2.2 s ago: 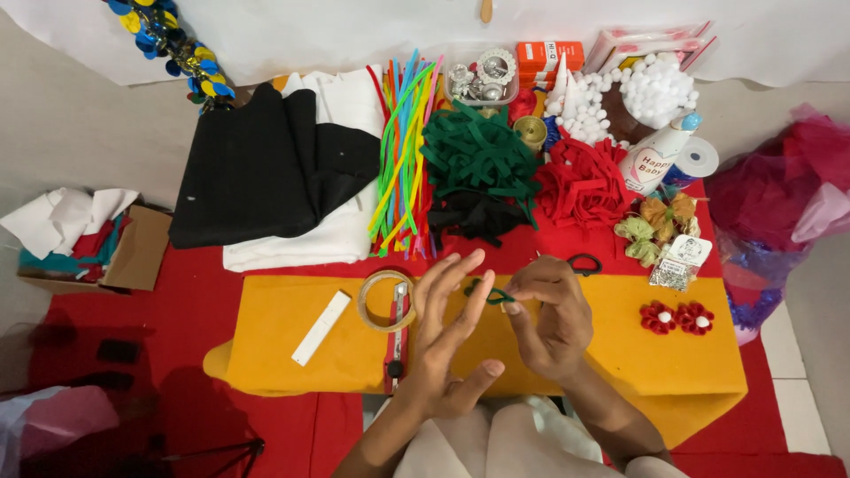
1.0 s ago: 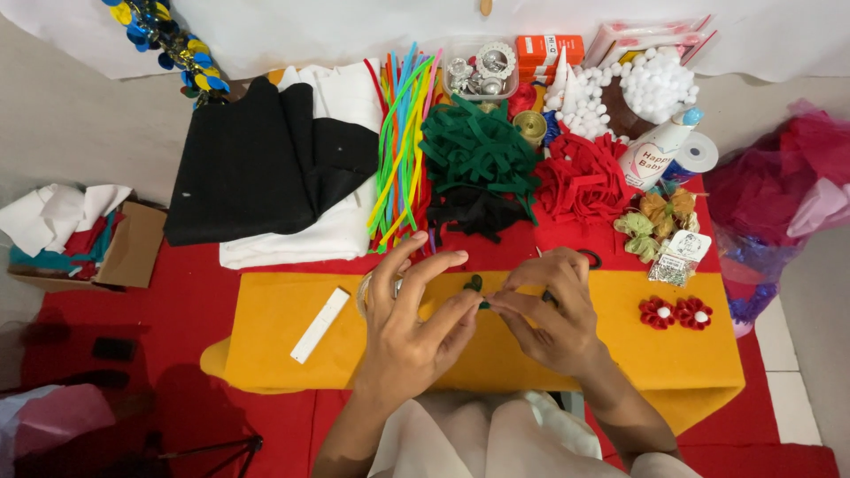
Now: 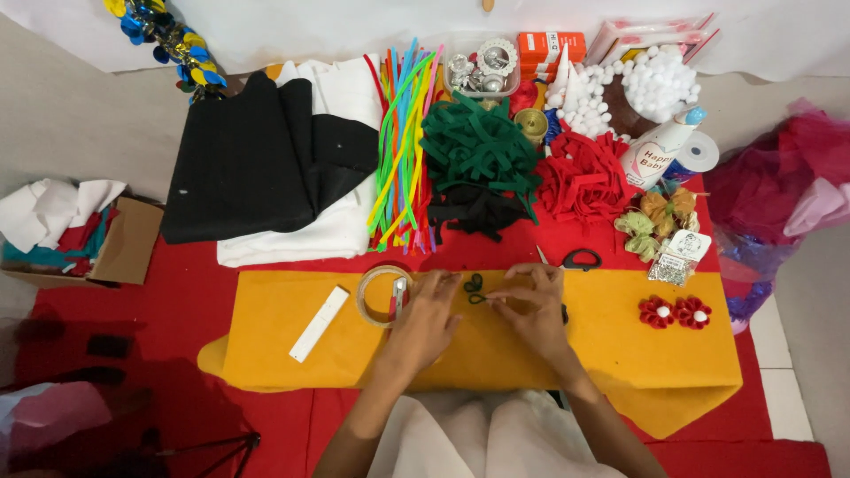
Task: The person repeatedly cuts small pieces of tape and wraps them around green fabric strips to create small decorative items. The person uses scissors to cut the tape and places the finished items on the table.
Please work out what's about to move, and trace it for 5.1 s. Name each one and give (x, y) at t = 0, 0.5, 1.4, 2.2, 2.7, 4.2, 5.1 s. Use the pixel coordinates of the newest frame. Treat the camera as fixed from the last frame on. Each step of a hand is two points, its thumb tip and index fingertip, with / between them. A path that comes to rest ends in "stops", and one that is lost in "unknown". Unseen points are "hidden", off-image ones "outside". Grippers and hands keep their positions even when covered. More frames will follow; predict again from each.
green felt loop: (477, 299) (472, 295) hidden (476, 286) (472, 290) (461, 284) (461, 284)
left hand: (459, 316)/(462, 275) (468, 311)/(469, 267) (479, 307)/(470, 269) (471, 298)/(480, 259) (470, 297)/(476, 272) (417, 301)/(371, 257) (413, 303)/(377, 254)
right hand: (492, 298)/(489, 294) (486, 295)/(483, 292) (501, 294)/(495, 278) (488, 292)/(485, 277) (490, 292)/(483, 277) (561, 288)/(569, 258) (505, 100)/(502, 93)

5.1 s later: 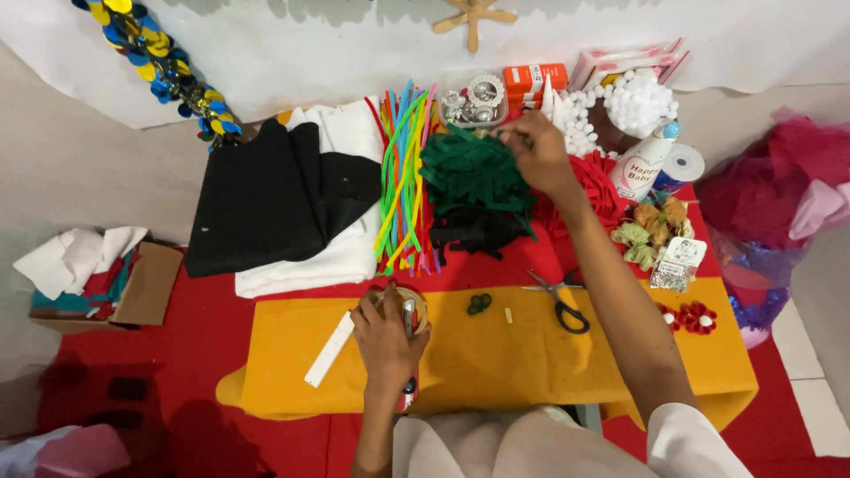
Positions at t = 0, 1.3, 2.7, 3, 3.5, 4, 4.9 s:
green felt strip: hidden hidden (506, 160) (503, 132) (497, 232) (491, 270) (491, 270)
roll of tape: (402, 313) (400, 311) (400, 314) (400, 317) (398, 316) (421, 331) (456, 340)
black-handled scissors: (558, 293) (558, 293) (558, 293) (558, 293) (558, 293) (560, 299) (527, 332)
left hand: (427, 332)/(389, 285) (425, 326)/(388, 283) (426, 329)/(388, 285) (429, 324)/(387, 288) (424, 332)/(386, 286) (444, 347)/(414, 294) (481, 375)/(447, 292)
right hand: (501, 135)/(498, 129) (497, 171)/(496, 163) (502, 166)/(500, 159) (539, 127)/(526, 124) (524, 231)/(511, 223) (570, 330)/(582, 294) (516, 372)/(542, 324)

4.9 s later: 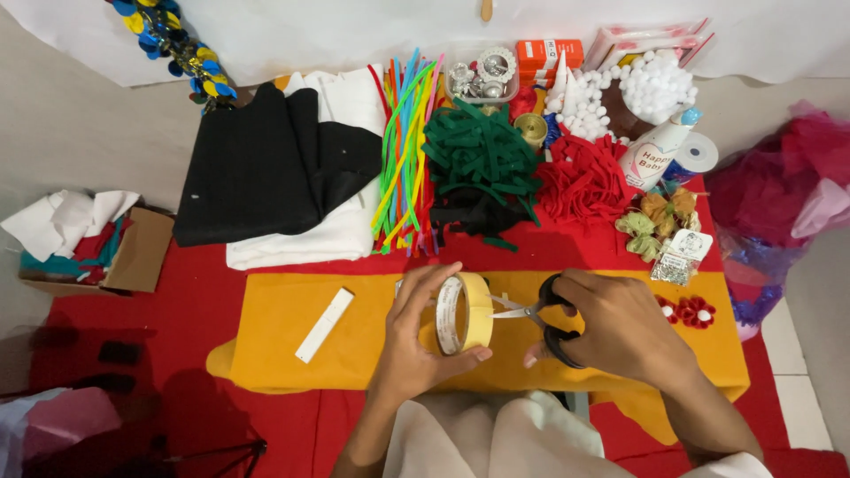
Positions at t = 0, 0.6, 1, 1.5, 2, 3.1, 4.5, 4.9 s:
green felt strip: (501, 243) (501, 243) (501, 243) (501, 243) (501, 243) (501, 243) (507, 250) (516, 303)
roll of tape: (465, 315) (474, 316) (478, 315) (475, 315) (420, 302) (410, 304) stops
black-handled scissors: (535, 311) (538, 313) (535, 310) (536, 307) (547, 300) (564, 287) (568, 272) (568, 272)
small cut piece of tape: hidden hidden hidden hidden (510, 269) (471, 301) hidden (543, 253)
left hand: (490, 351)/(457, 265) (499, 356)/(467, 270) (500, 354)/(467, 267) (499, 348)/(465, 266) (453, 319)/(415, 270) (466, 293)/(465, 290) (474, 294)/(470, 290) (482, 284)/(474, 253)
right hand: (522, 350)/(550, 304) (532, 344)/(556, 301) (525, 340)/(555, 300) (527, 320)/(574, 297) (531, 332)/(559, 323) (566, 330)/(579, 273) (521, 259)/(535, 235) (528, 276)/(555, 246)

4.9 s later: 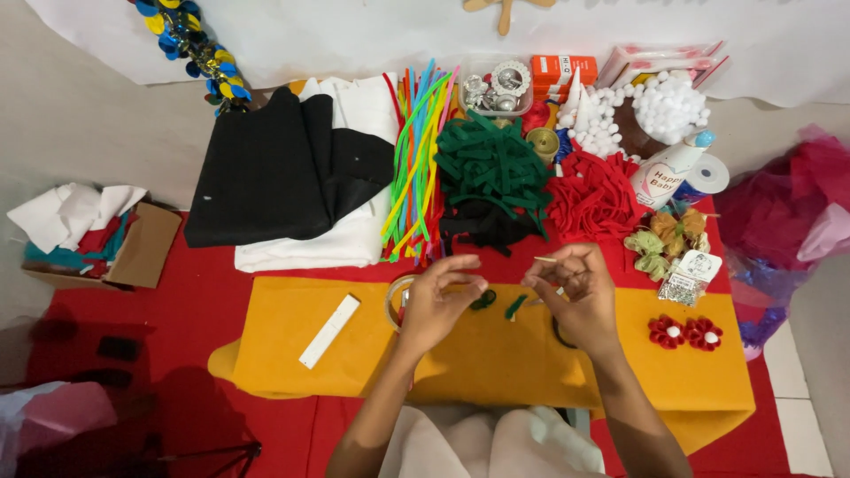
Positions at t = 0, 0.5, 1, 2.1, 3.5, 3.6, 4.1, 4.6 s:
green felt strip: (515, 307) (491, 309) (494, 309) (489, 308) stops
small cut piece of tape: (545, 259) (533, 272) (522, 284) (525, 295) hidden hidden (504, 310) (507, 305)
left hand: (483, 287)/(476, 256) (474, 312)/(476, 289) (484, 314)/(485, 295) (479, 295)/(482, 278) (492, 312)/(490, 303) (497, 320)/(490, 304) (501, 312)/(496, 305) (495, 308)/(494, 301)
right hand: (528, 281)/(556, 253) (504, 323)/(515, 288) (500, 320)/(534, 282) (499, 311)/(535, 292) (503, 308)/(512, 308) (505, 306)/(514, 307) (513, 306)/(520, 302) (513, 315)/(522, 306)

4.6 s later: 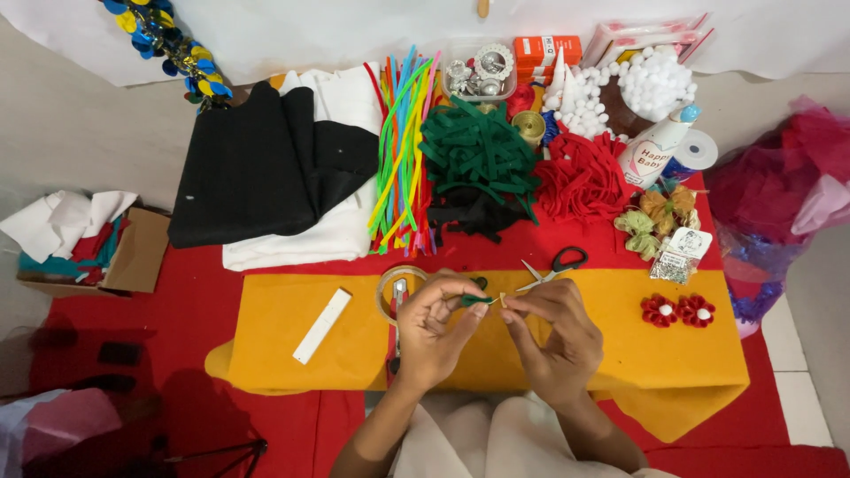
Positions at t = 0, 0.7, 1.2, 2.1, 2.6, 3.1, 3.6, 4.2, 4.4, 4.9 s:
left hand: (483, 304)/(482, 297) (478, 308)/(473, 273) (477, 325)/(478, 277) (475, 343)/(471, 300) (488, 330)/(468, 287) (475, 307)/(463, 278) (471, 320)/(471, 275) (475, 315)/(471, 271) (469, 311)/(471, 270) (475, 309)/(472, 277)
right hand: (501, 310)/(509, 301) (501, 306)/(509, 305) (503, 300)/(508, 298) (481, 297)/(481, 299) (496, 306)/(491, 281) (491, 302)/(482, 282) stops

